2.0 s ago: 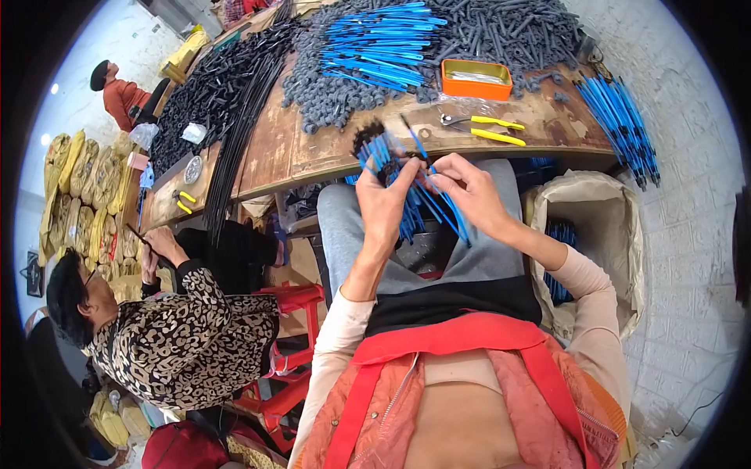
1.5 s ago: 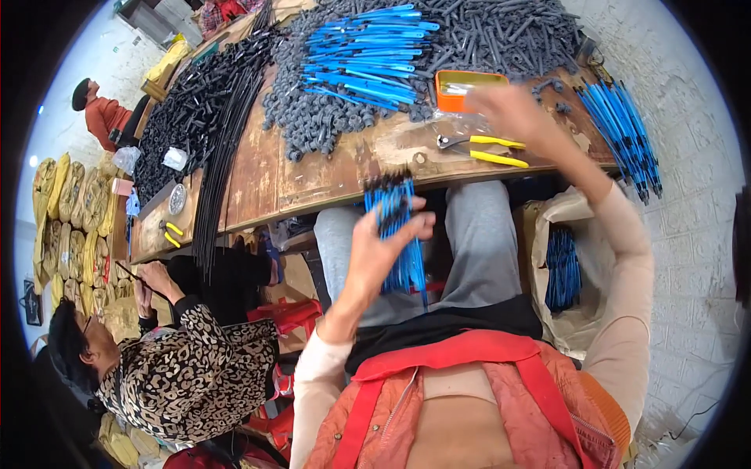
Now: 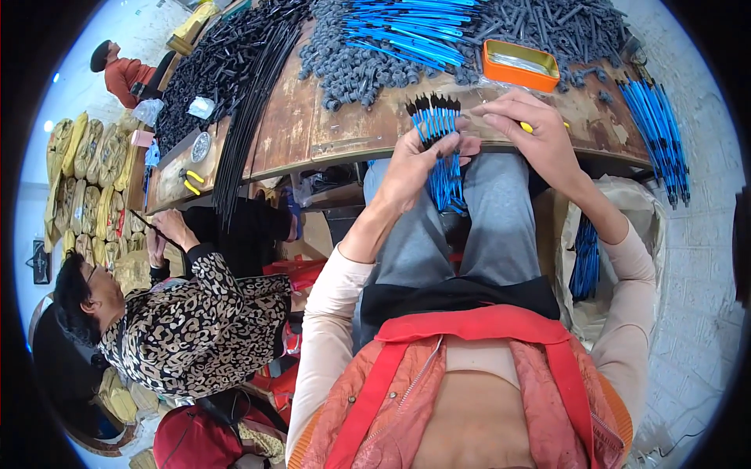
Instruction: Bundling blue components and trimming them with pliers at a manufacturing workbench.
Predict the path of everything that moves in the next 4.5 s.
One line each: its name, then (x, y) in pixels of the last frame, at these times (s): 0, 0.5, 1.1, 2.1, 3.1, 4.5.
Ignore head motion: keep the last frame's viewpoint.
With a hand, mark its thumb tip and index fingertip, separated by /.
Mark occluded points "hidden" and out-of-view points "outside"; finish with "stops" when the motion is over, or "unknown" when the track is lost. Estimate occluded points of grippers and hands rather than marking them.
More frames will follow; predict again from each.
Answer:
bundle of blue umbrella ribs: (442, 155) (456, 233) (456, 241) (468, 251) (470, 257) (459, 165)
thin metal wire: (462, 114) (470, 190) (469, 199) (472, 204) (469, 211) hidden
left hand: (446, 126)/(464, 122) (470, 218)/(480, 213) (471, 225)/(479, 219) (482, 233)/(491, 224) (458, 216)/(493, 232) (478, 155)/(485, 146)
right hand: (495, 124)/(483, 111) (500, 202)/(482, 186) (503, 207)/(483, 192) (506, 219)/(485, 198) (503, 220)/(483, 207) (524, 76)/(517, 66)

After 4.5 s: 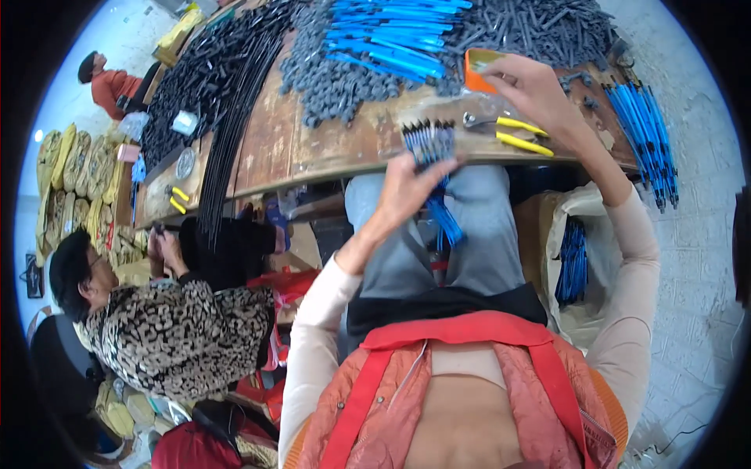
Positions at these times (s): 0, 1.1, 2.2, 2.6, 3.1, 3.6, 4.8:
bundle of blue umbrella ribs: (435, 176) (426, 186) (437, 187) (434, 190) (437, 190) (443, 192) (425, 200)
thin metal wire: hidden (410, 148) (416, 144) (416, 147) (421, 148) (426, 153) (416, 177)
thin metal wire: (479, 73) (442, 127) (445, 126) (444, 129) (441, 135) (438, 147) (418, 171)
left hand: (454, 166)/(461, 156) (439, 166)/(449, 156) (450, 165)/(459, 157) (449, 168)/(460, 159) (453, 169)/(463, 158) (460, 170)/(469, 160) (440, 188)/(447, 175)
right hand: (497, 84)/(490, 74) (489, 139)/(451, 118) (477, 134)/(454, 121) (478, 134)/(455, 120) (501, 131)/(485, 114) (495, 135)/(483, 121) (463, 168)/(437, 169)

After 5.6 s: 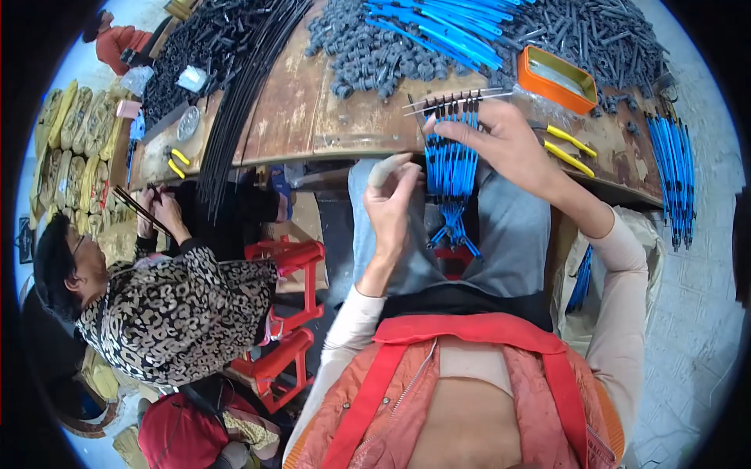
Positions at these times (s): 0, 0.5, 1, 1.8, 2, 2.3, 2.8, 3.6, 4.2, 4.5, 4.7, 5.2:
bundle of blue umbrella ribs: (452, 170) (467, 198) (457, 189) (460, 191) (459, 193) (464, 193) (466, 193) (464, 191) (459, 189) (454, 189) stops
thin metal wire: (455, 106) (472, 177) (450, 181) (476, 182) (482, 185) (491, 184) (493, 190) (492, 178) (487, 171) (485, 168) (488, 168) (493, 168)
thin metal wire: (453, 98) (478, 155) (450, 166) (475, 167) (483, 168) (487, 169) (487, 174) (485, 163) (479, 157) (478, 154) stops
thin metal wire: hidden hidden hidden (561, 77) (559, 66) (505, 106) (486, 103) (473, 98) (462, 97) (458, 96) stops
left hand: (428, 171)/(408, 147) (469, 177)/(484, 143) (462, 174)/(479, 147) (469, 177)/(487, 148) (467, 177)/(486, 148) (465, 183)/(494, 146) (468, 184)/(491, 142) (474, 177)/(492, 136) (470, 180)/(488, 130) (468, 180)/(488, 131) (464, 179)/(488, 137) (470, 177)/(491, 137)
right hand: (451, 131)/(440, 125) (465, 183)/(454, 169) (561, 78)/(558, 71) (574, 83)/(571, 78) (565, 76)/(564, 69) (519, 122)/(515, 112) (508, 124)/(493, 102) (490, 107)/(482, 94) (479, 107)/(466, 90) (475, 107)/(461, 90) (483, 104)/(476, 91) (487, 101)/(482, 84)

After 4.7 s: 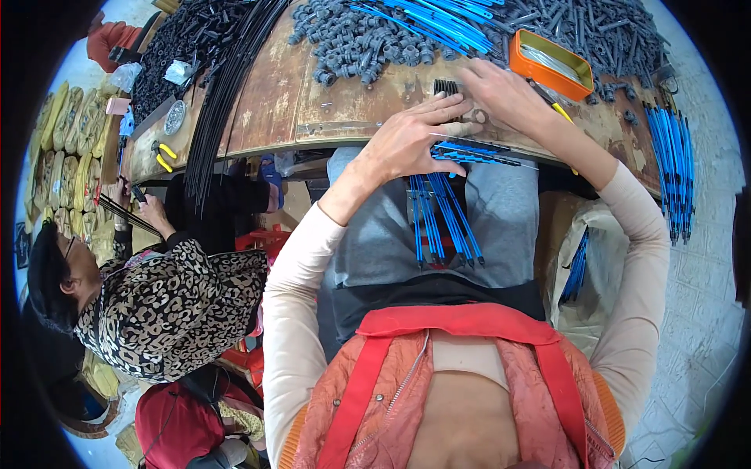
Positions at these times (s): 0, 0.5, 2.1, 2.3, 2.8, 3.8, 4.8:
bundle of blue umbrella ribs: (441, 182) (446, 179) (481, 187) (481, 180) (480, 172) (476, 173) (469, 169)
gray plastic hub: hidden hidden hidden (413, 56) (424, 82) (445, 81) (439, 81)
thin metal wire: (483, 158) (488, 158) (494, 131) (491, 116) (481, 107) (483, 107) hidden
thin metal wire: (472, 142) (476, 140) (497, 123) (494, 108) (485, 100) (488, 94) hidden
left hand: (458, 170)/(482, 125) (465, 168)/(486, 126) (426, 70)/(419, 45) (430, 75)/(423, 50) (435, 89)/(434, 66) (434, 90)/(438, 64) (446, 99)/(432, 73)
right hand: (478, 93)/(469, 79) (482, 89)/(475, 71) (463, 166)/(459, 146) (464, 159)/(459, 140) (476, 149)/(455, 130) (473, 158)/(452, 132) (458, 147)/(457, 126)

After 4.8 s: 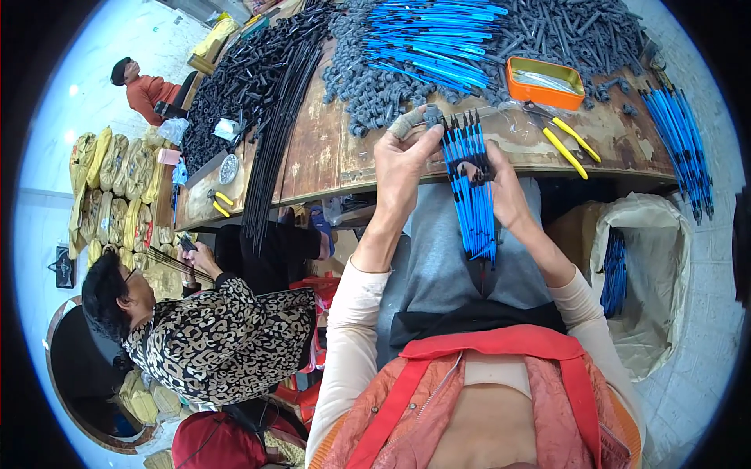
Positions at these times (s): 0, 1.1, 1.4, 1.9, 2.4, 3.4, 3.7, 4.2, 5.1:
bundle of blue umbrella ribs: (473, 188) (471, 198) (474, 204) (477, 217) (476, 220) (465, 238) (465, 237) (451, 248) (453, 256)
gray plastic hub: (432, 116) (440, 118) (441, 118) (443, 127) (445, 133) (428, 165) (431, 152) (409, 174) (417, 174)
left hand: (439, 130)/(426, 110) (441, 133)/(433, 115) (439, 133)/(443, 116) (434, 144)/(447, 124) (435, 147)/(448, 130) (417, 183)/(439, 155) (415, 174)/(418, 157) (416, 190)/(418, 177) (436, 188)/(434, 178)
right hand: (459, 169)/(456, 152) (467, 173)/(460, 162) (470, 171)/(461, 166) (475, 186)/(462, 184) (473, 198)/(463, 193) (471, 225)/(446, 217) (463, 217)/(447, 216) (447, 213)/(446, 212) (446, 232)/(440, 233)

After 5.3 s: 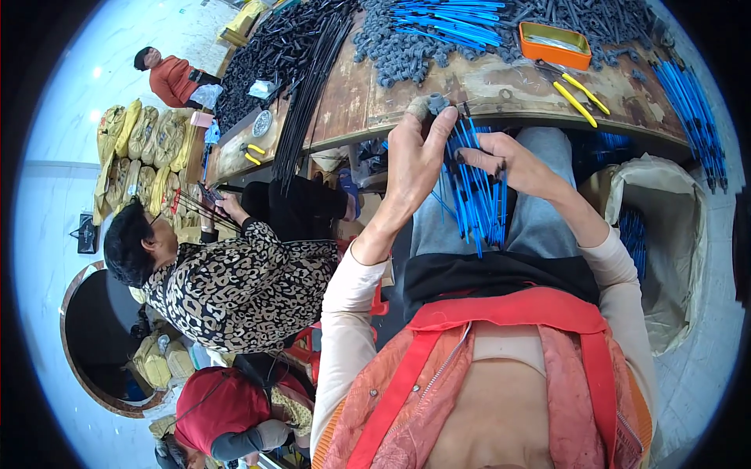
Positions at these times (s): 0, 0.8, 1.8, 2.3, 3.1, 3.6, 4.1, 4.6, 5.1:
bundle of blue umbrella ribs: (472, 185) (471, 221) (469, 241) (457, 237) (440, 236) (425, 247) (474, 243) (491, 253) (472, 252)
yellow-handled pliers: (569, 89) (569, 89) (569, 89) (569, 89) (462, 214) (453, 232) (514, 173) (553, 209) (536, 215)
gray plastic hub: (438, 104) (438, 155) (439, 186) (414, 190) (404, 201) (398, 206) (465, 192) (491, 206) (470, 204)
left hand: (449, 113)/(446, 113) (454, 165)/(453, 161) (469, 194)/(462, 186) (447, 198)/(445, 194) (437, 213)/(428, 204) (424, 212)/(420, 205) (488, 206)/(476, 197) (507, 226)/(502, 208) (503, 230)/(508, 194)
right hand: (459, 158)/(466, 168) (460, 201)/(468, 213) (474, 216)/(468, 209) (562, 149)/(565, 137) (456, 221)/(450, 205) (459, 225)/(438, 208) (549, 174)/(493, 152) (571, 229)/(548, 188) (560, 252)/(547, 224)

